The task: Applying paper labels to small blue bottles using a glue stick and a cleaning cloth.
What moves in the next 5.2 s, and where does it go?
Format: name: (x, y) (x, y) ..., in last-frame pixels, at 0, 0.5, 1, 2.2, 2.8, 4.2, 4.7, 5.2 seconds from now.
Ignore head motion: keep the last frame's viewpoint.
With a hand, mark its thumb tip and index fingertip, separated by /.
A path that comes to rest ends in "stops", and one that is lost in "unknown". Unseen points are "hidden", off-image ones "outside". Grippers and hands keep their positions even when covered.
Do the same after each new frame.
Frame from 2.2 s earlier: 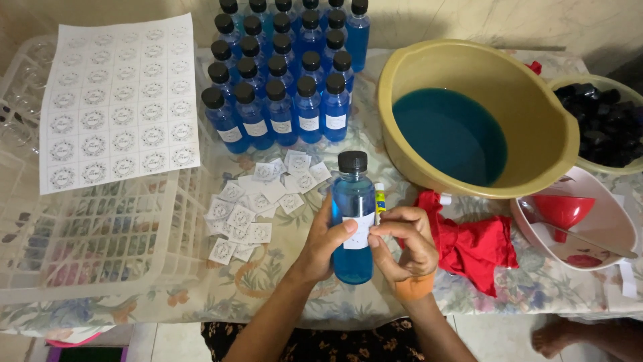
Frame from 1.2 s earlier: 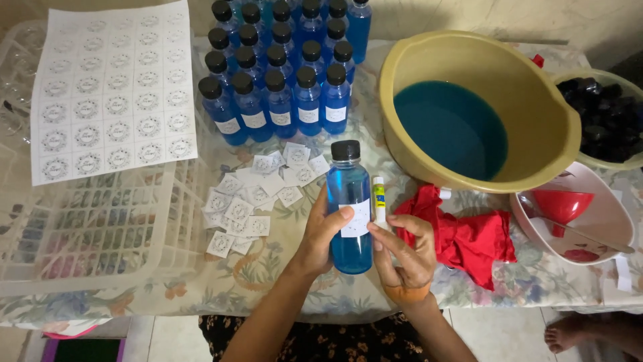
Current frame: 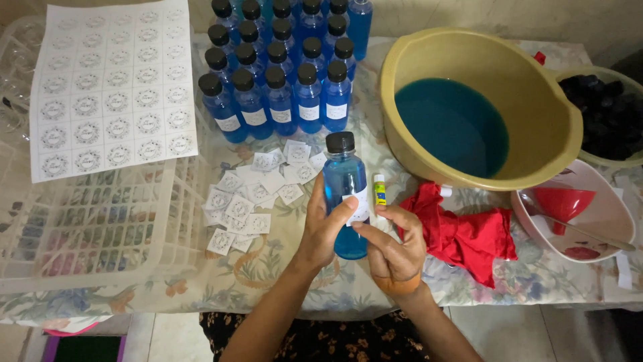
blue bottle with black cap and white label: (346, 199) (352, 204) (355, 214) (354, 218) (353, 215) (349, 215) (354, 219) (354, 218)
left hand: (353, 198)/(351, 170) (335, 192)/(354, 171) (341, 200)/(357, 170) (345, 203)/(367, 189) (345, 203)/(363, 184) (327, 199)/(356, 183) (346, 210)/(363, 188) (349, 212)/(360, 188)
right hand: (375, 229)/(359, 226) (358, 230)/(353, 228) (383, 217)/(361, 213) (382, 225)/(382, 211) (387, 233)/(377, 233) (360, 264)/(359, 227) (373, 273)/(370, 209) (365, 286)/(373, 213)

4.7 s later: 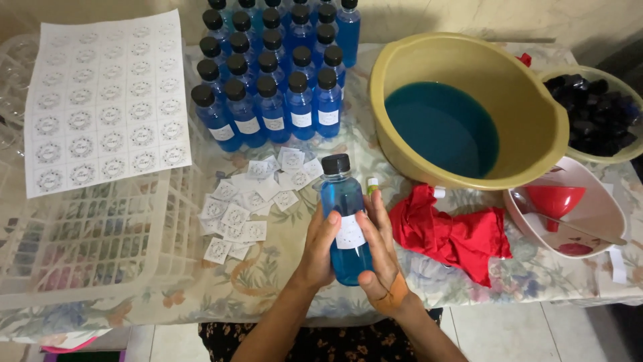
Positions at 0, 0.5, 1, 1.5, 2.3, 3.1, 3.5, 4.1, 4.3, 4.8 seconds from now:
blue bottle with black cap and white label: (346, 222) (346, 221) (349, 228) (350, 226) outside (302, 37) (304, 39) (303, 32) (303, 30) (302, 22)
blue bottle with black cap: (273, 49) (273, 49) (273, 49) (273, 49) (273, 49) (273, 49) (273, 49) (269, 46) (266, 29) (300, 116)
left hand: (337, 214)/(354, 191) (340, 216)/(352, 192) (352, 233)/(349, 192) (339, 253)/(354, 185) (359, 216)/(367, 194) (358, 213)/(368, 193) (357, 211)/(368, 193) (355, 210)/(365, 191) (356, 210)/(365, 190) (308, 181)/(331, 168)
right hand: (365, 275)/(361, 212) (358, 288)/(364, 216) (394, 249)/(393, 190) (359, 230)/(359, 195) outside (290, 27)/(298, 10) (294, 35)/(301, 29) (266, 47)/(269, 34) (260, 19)/outside (325, 98)/(306, 80)

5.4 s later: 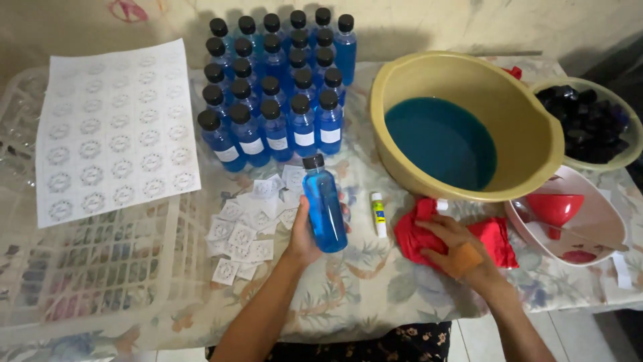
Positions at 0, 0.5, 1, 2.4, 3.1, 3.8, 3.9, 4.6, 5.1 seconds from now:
blue bottle with black cap: (325, 206) (321, 207) hidden (307, 193) (302, 210) (334, 202) (335, 201) (338, 209) (338, 209)
red cleaning cloth: (450, 238) (388, 214) (315, 186) (318, 241) (333, 269) (456, 234) (473, 243) stops
yellow and white glue stick: (379, 214) (379, 214) (379, 214) (379, 214) (379, 214) (379, 214) (379, 214) (386, 211) (420, 238)
left hand: (300, 193)/(337, 191) (298, 191)/(336, 196) (298, 190)/(332, 187) (293, 198)/(322, 181) (273, 200)/(313, 198) (323, 204)/(321, 177) (323, 205)/(322, 178) (283, 183)/(280, 161) (262, 188)/(255, 173)
right hand: (420, 248)/(415, 221) (403, 198)/(418, 168) (327, 179)/(326, 165) (329, 234)/(344, 207) (348, 251)/(342, 239) (425, 236)/(423, 216) (404, 234)/(401, 219) (382, 215)/(385, 194) (421, 241)/(412, 215)

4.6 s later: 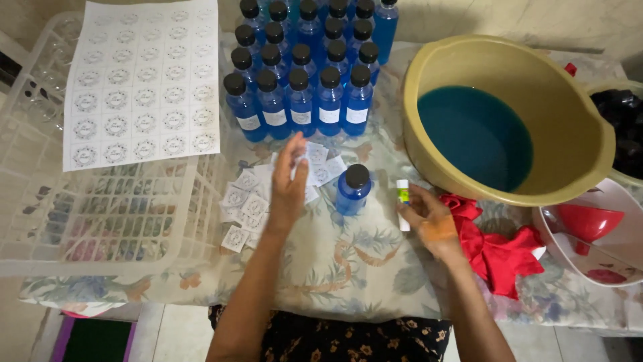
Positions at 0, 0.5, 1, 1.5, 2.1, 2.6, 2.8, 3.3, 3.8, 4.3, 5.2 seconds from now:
yellow and white glue stick: (404, 204) (437, 236) (444, 245) (465, 250) (450, 244) (431, 263) (426, 263) (431, 252) (422, 252) (428, 251) (445, 246)
small white paper label: hidden hidden (285, 158) (364, 213) (385, 245) (383, 241) (384, 234) (381, 230) (381, 228) (384, 227) (377, 224)
left hand: (303, 161)/(304, 138) (281, 163)/(276, 147) (282, 157)/(280, 156) (360, 220)/(353, 197) (371, 243)/(378, 233) (374, 245)/(390, 229) (376, 245)/(391, 220) (377, 239)/(391, 220) (378, 236)/(391, 219) (379, 238)/(392, 222) (370, 229)/(383, 211)
right hand: (400, 207)/(406, 186) (438, 239)/(431, 212) (443, 250)/(434, 220) (455, 259)/(466, 237) (442, 253)/(449, 230) (411, 266)/(434, 254) (405, 262)/(427, 252) (410, 250)/(432, 242) (401, 248)/(421, 241) (404, 246)/(423, 239) (423, 240)/(442, 235)

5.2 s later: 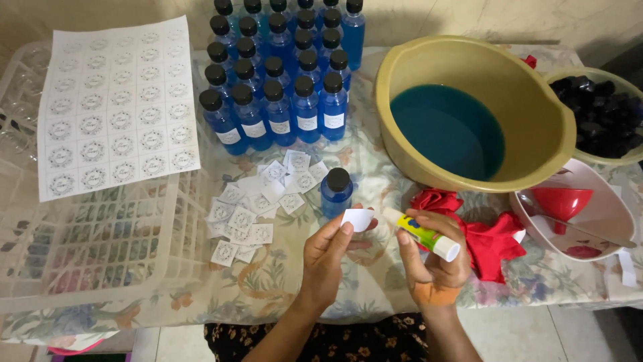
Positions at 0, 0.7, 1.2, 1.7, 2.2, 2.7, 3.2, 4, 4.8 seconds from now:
yellow and white glue stick: (421, 233) (395, 237) (393, 240) (381, 247) (377, 245) (380, 243) (386, 244) (390, 242) (406, 235)
left hand: (350, 225)/(362, 207) (353, 226)/(365, 211) (350, 224)/(364, 207) (341, 222)/(366, 207) (322, 222)/(369, 208) (326, 227)/(369, 211) (325, 223)/(362, 205) (356, 227)/(368, 212) (357, 229)/(368, 213)
right hand: (400, 230)/(418, 223) (378, 235)/(393, 228) (377, 238)/(389, 231) (366, 248)/(377, 238) (362, 247)/(373, 237) (366, 244)/(376, 233) (372, 244)/(382, 234) (377, 243)/(387, 232) (391, 233)/(406, 225)

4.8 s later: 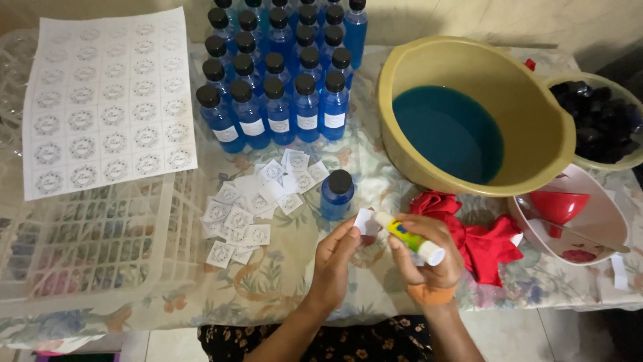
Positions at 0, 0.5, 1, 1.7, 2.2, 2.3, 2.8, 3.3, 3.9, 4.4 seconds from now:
yellow and white glue stick: (408, 237) (385, 250) (394, 241) (381, 250) (387, 247) (391, 241) (391, 240) (405, 209) (385, 205) (385, 205)
small white paper label: (367, 222) (363, 218) (364, 221) (369, 219) (365, 223) (364, 222) (364, 224) (330, 213) (370, 253) (410, 254)
left hand: (357, 230)/(368, 213) (352, 228)/(370, 214) (352, 233)/(371, 214) (323, 228)/(372, 211) (355, 234)/(365, 215) (353, 233)/(365, 215) (357, 235)/(366, 221) (316, 223)/(329, 205) (362, 244)/(362, 207) (346, 234)/(326, 195)
right hand: (392, 235)/(408, 227) (374, 248)/(385, 238) (379, 240)/(395, 233) (370, 248)/(381, 238) (375, 243)/(387, 232) (376, 240)/(389, 230) (373, 233)/(387, 224) (393, 218)/(402, 198) (381, 248)/(374, 225) (417, 252)/(418, 249)

